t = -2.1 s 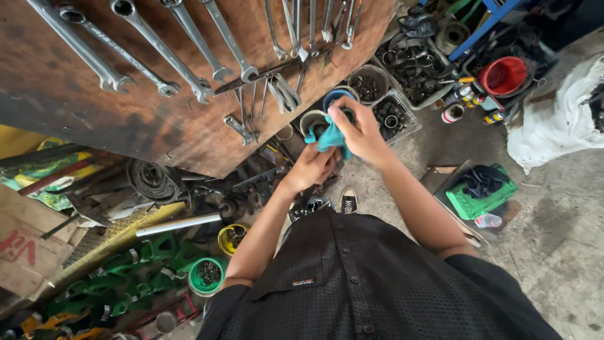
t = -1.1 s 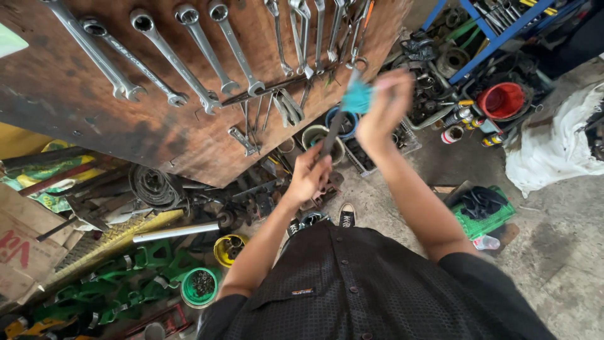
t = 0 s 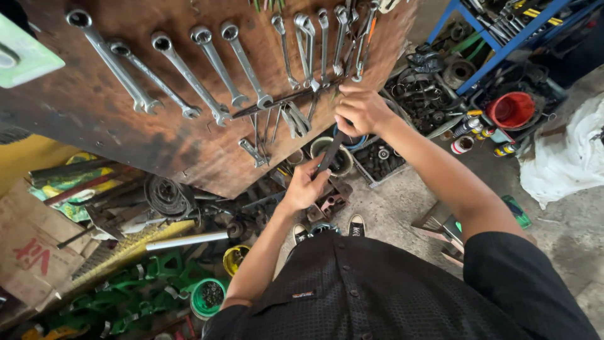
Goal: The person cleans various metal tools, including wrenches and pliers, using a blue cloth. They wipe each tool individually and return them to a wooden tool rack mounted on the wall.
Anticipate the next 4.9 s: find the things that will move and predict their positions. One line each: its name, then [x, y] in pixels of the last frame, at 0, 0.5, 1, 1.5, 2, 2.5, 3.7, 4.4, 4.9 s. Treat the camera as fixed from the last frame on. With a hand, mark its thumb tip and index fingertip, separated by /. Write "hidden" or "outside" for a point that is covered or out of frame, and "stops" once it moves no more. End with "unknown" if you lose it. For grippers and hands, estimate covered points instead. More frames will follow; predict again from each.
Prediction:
teal-blue cloth: hidden hidden [345, 130] [356, 111] [349, 120] [314, 60] [333, 76] [319, 60] [307, 57]
dark steel ring wrench: [335, 146] [331, 149] [328, 152] [306, 165] [268, 131] [301, 66] [301, 26] [297, 27] hidden
small silver ring wrench: [285, 53] [285, 53] [285, 53] [285, 53] [285, 53] [303, 48] [325, 34] [306, 32] [299, 31]
left hand: [328, 173]/[328, 153] [325, 160]/[324, 172] [330, 173]/[328, 176] [307, 187]/[307, 194] [280, 153]/[282, 156] [304, 102]/[306, 95] [302, 66]/[301, 64] [297, 66]/[299, 59] [299, 68]/[301, 59]
right hand: [338, 115]/[342, 114] [321, 164]/[319, 153] [350, 105]/[341, 124] [361, 85]/[361, 96] [353, 99]/[348, 103] [305, 38]/[305, 32] [329, 44]/[324, 56] [309, 40]/[301, 46] [301, 34]/[295, 42]

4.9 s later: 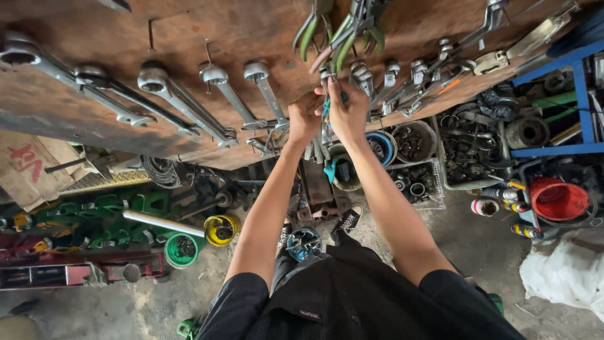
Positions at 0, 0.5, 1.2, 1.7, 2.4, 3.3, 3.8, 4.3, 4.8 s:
teal-blue cloth: [329, 106] [331, 102] [353, 99] [365, 125] [372, 190] hidden hidden hidden [419, 80]
small silver ring wrench: [327, 90] [330, 85] [267, 53] stops
long silver offset ring wrench: [364, 85] [364, 85] [340, 98] [343, 128] [344, 196] [358, 182] [365, 177] [391, 149] [401, 130]
left hand: [319, 105]/[325, 97] [326, 123]/[324, 114] [351, 129]/[340, 115] [349, 162]/[330, 146] [336, 221]/[331, 226] [335, 242]/[336, 249] [358, 240]/[358, 247] [383, 204]/[375, 211] [408, 180]/[400, 192]
right hand: [330, 81]/[322, 84] [332, 80]/[335, 79] [338, 91]/[350, 83] [344, 116]/[348, 107] [352, 184]/[356, 181] [323, 243]/[322, 233] [342, 239]/[343, 230] [374, 187]/[382, 182] [419, 71]/[420, 69]

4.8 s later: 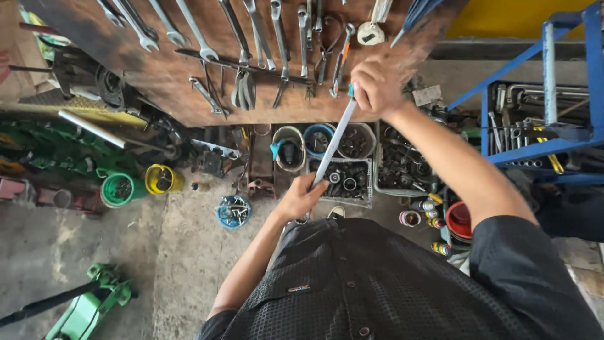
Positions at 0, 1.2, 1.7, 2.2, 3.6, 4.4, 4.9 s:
teal-blue cloth: [351, 92] [335, 76] [315, 108] [346, 78] [335, 106] [346, 106] [352, 107]
long silver offset ring wrench: [336, 139] [317, 124] [314, 83] [336, 87] [341, 93] [351, 113] [340, 136]
left hand: [328, 183]/[319, 193] [314, 151]/[316, 166] [309, 143]/[316, 135] [332, 148]/[334, 152] [318, 159]/[315, 164] [320, 160]/[302, 149] [318, 162]/[335, 170]
right hand: [352, 83]/[355, 82] [318, 63]/[319, 80] [286, 100]/[293, 121] [330, 60]/[328, 71] [307, 151]/[315, 146] [305, 134]/[317, 133] [380, 66]/[355, 108]

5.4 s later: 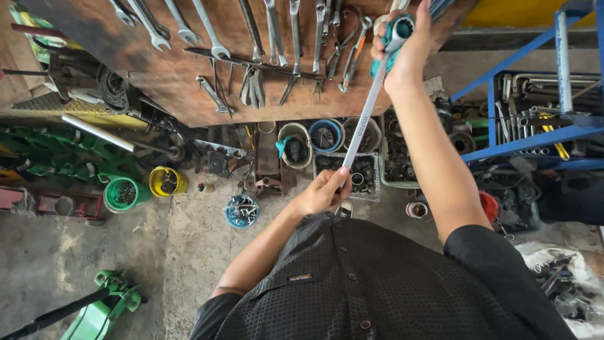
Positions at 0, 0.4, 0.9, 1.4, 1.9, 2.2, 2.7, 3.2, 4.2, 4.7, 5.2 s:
teal-blue cloth: [389, 45] [381, 42] [343, 151] [380, 66] [365, 100] [360, 111] [353, 130] [373, 60] [327, 111] [316, 152] [344, 117]
long silver offset ring wrench: [365, 115] [364, 111] [366, 107] [368, 122] [359, 113] [363, 120] [345, 115] [359, 136] [340, 113] [330, 107] [343, 115]
left hand: [343, 168]/[341, 195] [350, 176]/[345, 204] [343, 175]/[337, 203] [349, 194]/[334, 215] [346, 187]/[330, 205] [347, 191]/[329, 208] [336, 190]/[334, 210] [350, 211]/[335, 218] [329, 186]/[331, 201] [324, 175]/[322, 195] [329, 168]/[328, 187]
right hand: [433, 2]/[394, 19] [415, 17]/[387, 53] [349, 152]/[345, 146] [382, 64]/[389, 54] [341, 148]/[338, 141] [376, 64]/[380, 55] [333, 184]/[323, 168] [374, 94]/[366, 78] [337, 130]/[322, 130] [323, 167]/[313, 164] [339, 117]/[342, 114]

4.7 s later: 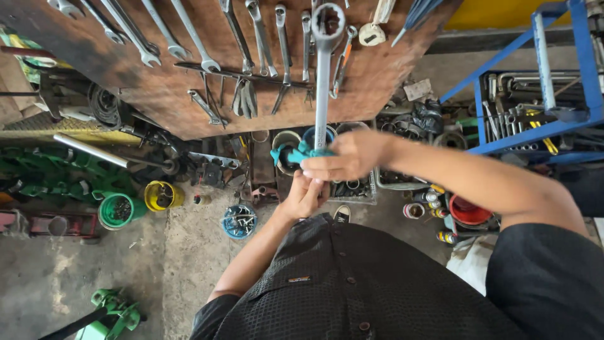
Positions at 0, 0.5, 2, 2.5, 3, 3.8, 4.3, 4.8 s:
teal-blue cloth: [310, 154] [334, 118] [365, 85] [335, 104] [348, 69] [375, 49] [390, 39] [401, 17]
long silver offset ring wrench: [321, 109] [333, 116] [330, 107] [350, 119] [351, 119] [358, 131] [356, 112] [350, 118]
left hand: [320, 177]/[319, 196] [324, 169]/[325, 188] [324, 178]/[324, 197] [331, 180]/[329, 202] [332, 181]/[330, 201] [338, 195]/[332, 201] [341, 188]/[334, 192] [314, 181]/[306, 193]
right hand: [317, 169]/[307, 166] [329, 118]/[332, 115] [382, 61]/[372, 62] [344, 121]/[339, 120] [352, 112]/[344, 102] [375, 83]/[390, 69] outside/[394, 14] [407, 0]/[385, 2]

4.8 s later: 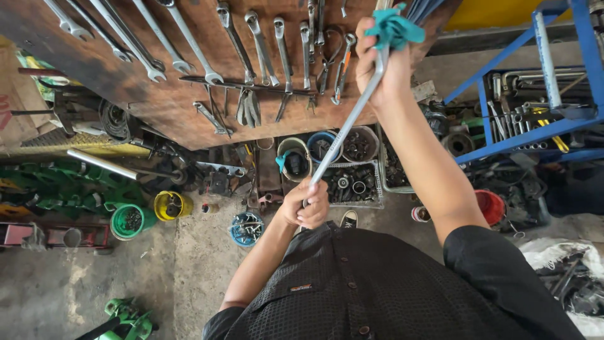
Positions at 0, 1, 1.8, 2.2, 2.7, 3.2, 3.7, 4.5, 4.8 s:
teal-blue cloth: [394, 28] [391, 67] [361, 48] [353, 57] [320, 127] [329, 148] [361, 126] [320, 175] [338, 99]
long silver offset ring wrench: [347, 127] [356, 134] [337, 127] [350, 123] [334, 91] [319, 108] [322, 148] [346, 107] [336, 119]
left hand: [314, 188]/[307, 200] [335, 200]/[315, 218] [337, 190]/[326, 208] [343, 183]/[331, 203] [329, 147]/[338, 168] [277, 103]/[312, 93] [267, 170]/[311, 151] [313, 170]/[326, 189] [314, 172]/[320, 177]
right hand: [400, 12]/[378, 15] [402, 50]/[391, 69] [371, 47]/[360, 23] [372, 47]/[348, 64] [328, 122]/[320, 137] [325, 157]/[331, 164] [353, 149]/[376, 134] [314, 186]/[308, 163] [336, 83]/[345, 86]

